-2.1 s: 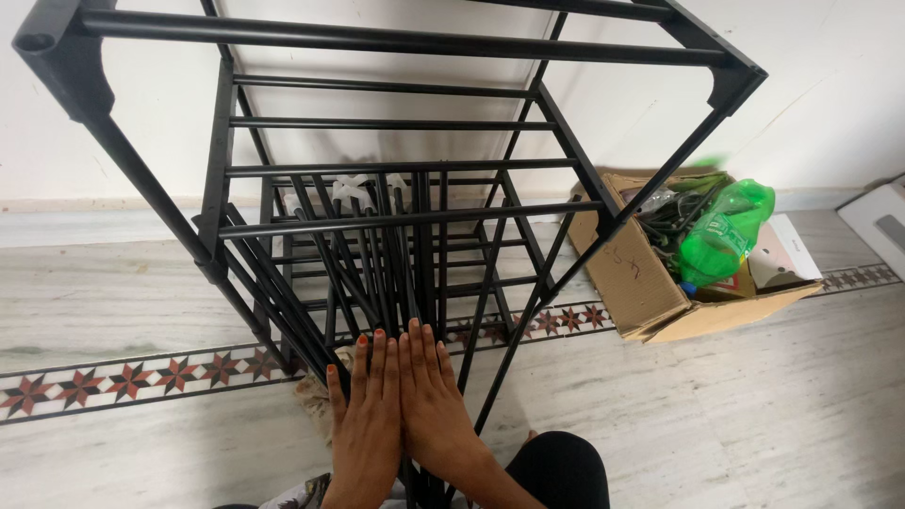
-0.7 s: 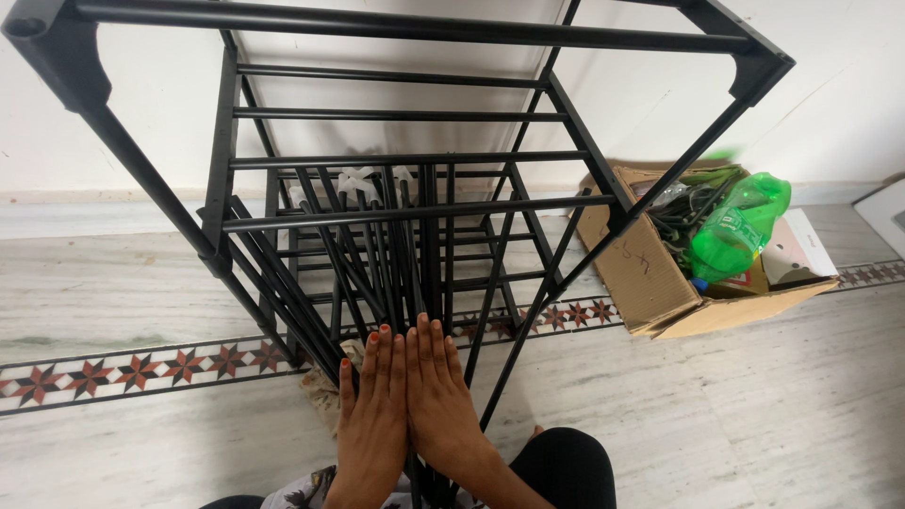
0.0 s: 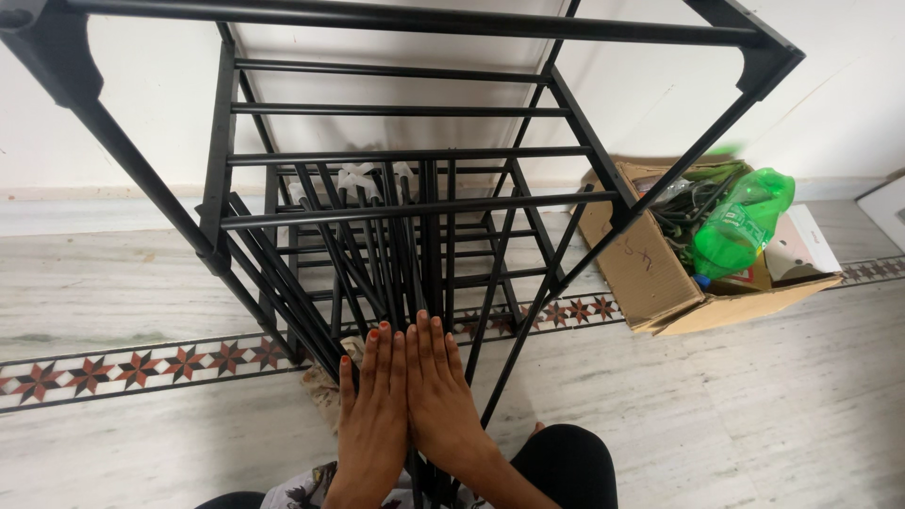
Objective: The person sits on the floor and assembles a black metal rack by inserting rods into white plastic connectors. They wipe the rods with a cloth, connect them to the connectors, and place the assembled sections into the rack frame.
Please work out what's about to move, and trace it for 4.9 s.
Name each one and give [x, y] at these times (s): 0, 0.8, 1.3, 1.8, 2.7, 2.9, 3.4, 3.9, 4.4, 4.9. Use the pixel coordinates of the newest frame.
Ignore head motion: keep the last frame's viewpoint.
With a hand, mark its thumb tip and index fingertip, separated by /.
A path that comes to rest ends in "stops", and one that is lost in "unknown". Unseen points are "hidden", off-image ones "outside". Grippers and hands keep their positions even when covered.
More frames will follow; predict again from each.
bundle of black rods: [390, 308] [390, 308] [394, 326] [395, 357] [395, 315] [396, 306] [416, 281] [472, 377] [441, 407] [442, 395]
black rod with white connector: hidden hidden hidden hidden hidden hidden hidden [307, 358] [307, 358] [288, 354]
left hand: [393, 400]/[399, 333] outside outside [278, 428]/[234, 410] [372, 295]/[375, 290] [374, 290]/[376, 283] [393, 298]/[395, 292] [455, 377]/[459, 365] [379, 448]/[391, 448] [359, 447]/[369, 444]
right hand: [407, 386]/[410, 329] [419, 352]/[437, 305] [369, 308]/[380, 291] [397, 406]/[411, 399] [388, 331]/[415, 284] [398, 313]/[424, 265] [422, 275]/[401, 226] [458, 380]/[444, 339] [409, 423]/[391, 385] [291, 333]/[298, 319]

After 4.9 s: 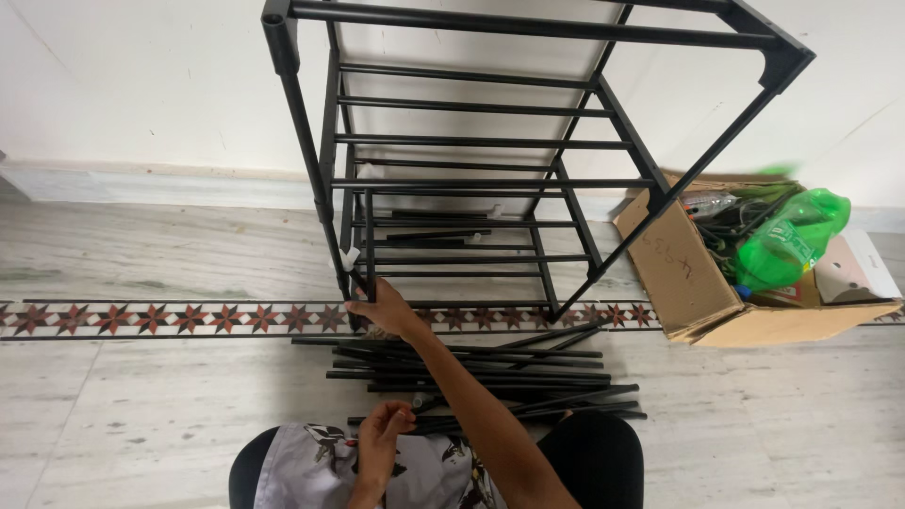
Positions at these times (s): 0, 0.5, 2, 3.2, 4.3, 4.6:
beige floral cloth: [379, 329] [379, 329] [485, 310] [489, 362] [457, 334] [434, 326]
black rod with white connector: [366, 290] [419, 293] [382, 323] stops
left hand: [401, 406]/[410, 405] [340, 376]/[330, 368] [450, 309]/[450, 303] [435, 361]/[436, 359] [428, 313]/[427, 300] [364, 299]/[363, 304]
right hand: [350, 295]/[356, 285] [465, 337]/[466, 328] [507, 306]/[469, 308] [465, 374]/[469, 363] [469, 347]/[471, 343] [493, 325]/[491, 323]

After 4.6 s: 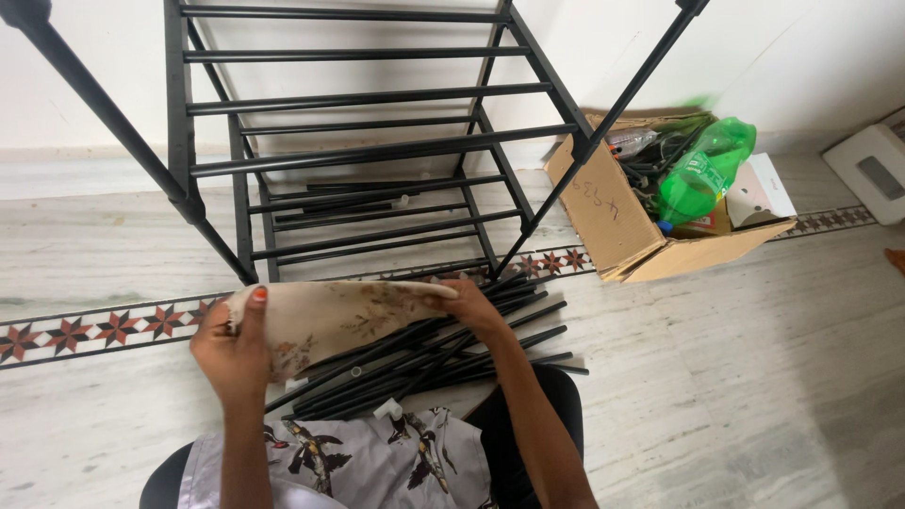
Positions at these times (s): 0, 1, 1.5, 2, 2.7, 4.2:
beige floral cloth: [337, 322] [402, 331] [408, 332] [411, 336] [389, 347] [378, 345]
left hand: [264, 296]/[267, 302] [369, 342]/[353, 343] [384, 360]/[383, 348] [384, 357]/[381, 349] [371, 335]/[367, 339] [352, 339]/[359, 324]
right hand: [425, 302]/[424, 300] [431, 310]/[440, 298] [441, 306]/[450, 290] [443, 304]/[451, 283] [408, 329]/[426, 318] [391, 316]/[393, 300]

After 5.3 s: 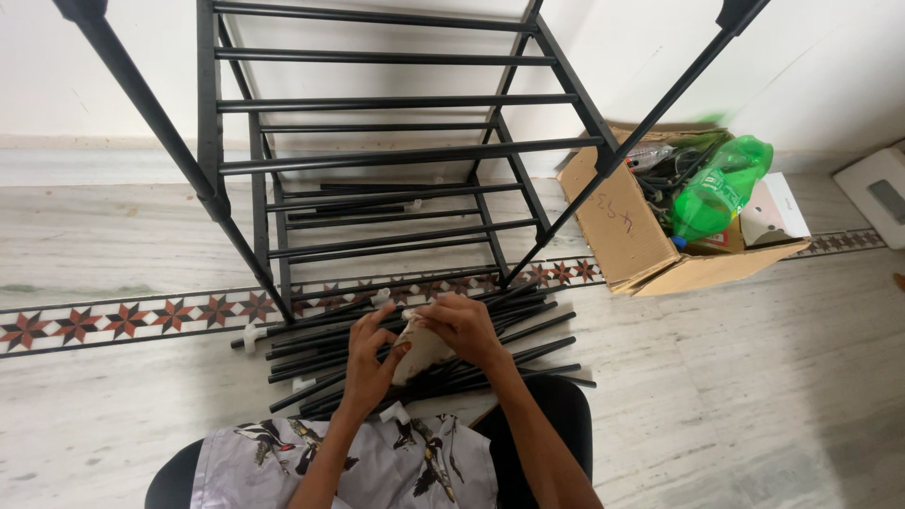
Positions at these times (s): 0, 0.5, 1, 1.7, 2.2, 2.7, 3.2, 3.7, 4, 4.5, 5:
beige floral cloth: [419, 348] [426, 378] [385, 365] [391, 372] [368, 368] [398, 390] [408, 385] [387, 364] [386, 377] [395, 370] [446, 305]
black rod with white connector: hidden hidden hidden hidden hidden hidden hidden [430, 335] [419, 337] [412, 333] [407, 347]
left hand: [408, 345]/[397, 346] [410, 351]/[401, 348] [389, 366]/[380, 313] [360, 361]/[358, 350] [374, 349]/[372, 338] [288, 445]/[290, 439] [310, 445]/[308, 452] [239, 475]/[219, 499] [234, 394]/[198, 420] [396, 392]/[405, 382] [378, 392]/[373, 389]
right hand: [420, 322]/[417, 310] [429, 305]/[434, 298] [381, 372]/[379, 350] [403, 335]/[398, 335] [378, 379]/[372, 336] [416, 391]/[398, 372] [421, 380]/[414, 370] [410, 367]/[388, 356] [388, 372]/[383, 364] [390, 371]/[390, 364] [440, 319]/[433, 304]

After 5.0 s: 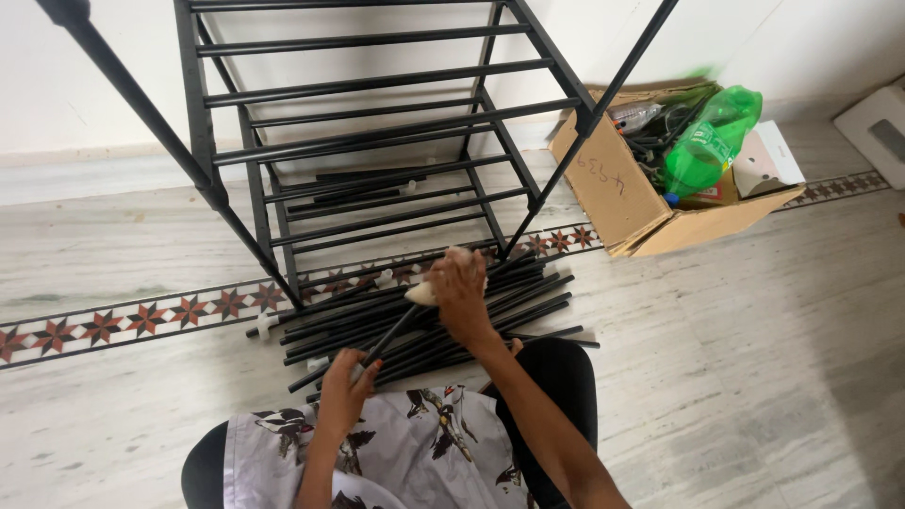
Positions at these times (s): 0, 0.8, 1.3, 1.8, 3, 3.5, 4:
beige floral cloth: [440, 280] [464, 286] [449, 269] [415, 305] [352, 350] [507, 415] [564, 353]
black rod with white connector: [404, 322] [402, 322] [413, 297] [417, 308] [295, 347] stops
left hand: [379, 367]/[374, 364] [370, 356]/[356, 357] [383, 350]/[390, 378] [408, 373]/[405, 384] [269, 347]/[281, 345] [245, 354]/[253, 349] [248, 355]/[257, 351]
right hand: [435, 294]/[426, 279] [461, 281]/[459, 268] [446, 281]/[435, 273] [410, 307]/[399, 300] [379, 344]/[362, 332] [499, 440]/[526, 417] [560, 371]/[571, 354]

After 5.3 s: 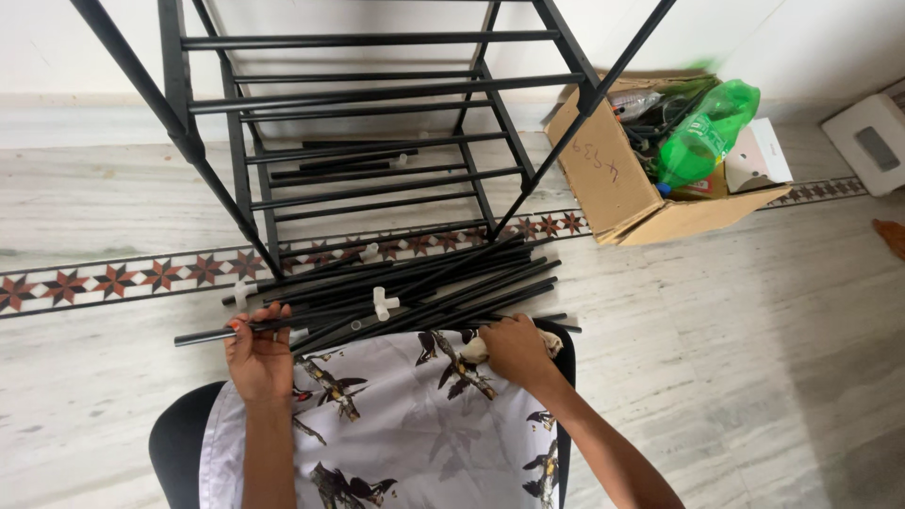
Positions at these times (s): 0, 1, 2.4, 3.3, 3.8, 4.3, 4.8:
beige floral cloth: [502, 345] [354, 321] [391, 282] [483, 248] [406, 288] [378, 291] [397, 288]
black rod with white connector: [280, 322] [308, 319] [398, 254] [433, 290] [411, 260] [384, 253] [408, 250]
left hand: [236, 323]/[245, 320] [285, 319]/[287, 315] [396, 341]/[399, 343] [379, 345]/[364, 312] [372, 328]/[378, 320] [355, 331]/[365, 323] [376, 342]/[365, 334]
right hand: [494, 348]/[488, 342] [359, 329]/[345, 297] [390, 273]/[386, 279] [497, 224]/[488, 228] [404, 271]/[395, 273] [362, 300]/[359, 296] [387, 279]/[380, 282]

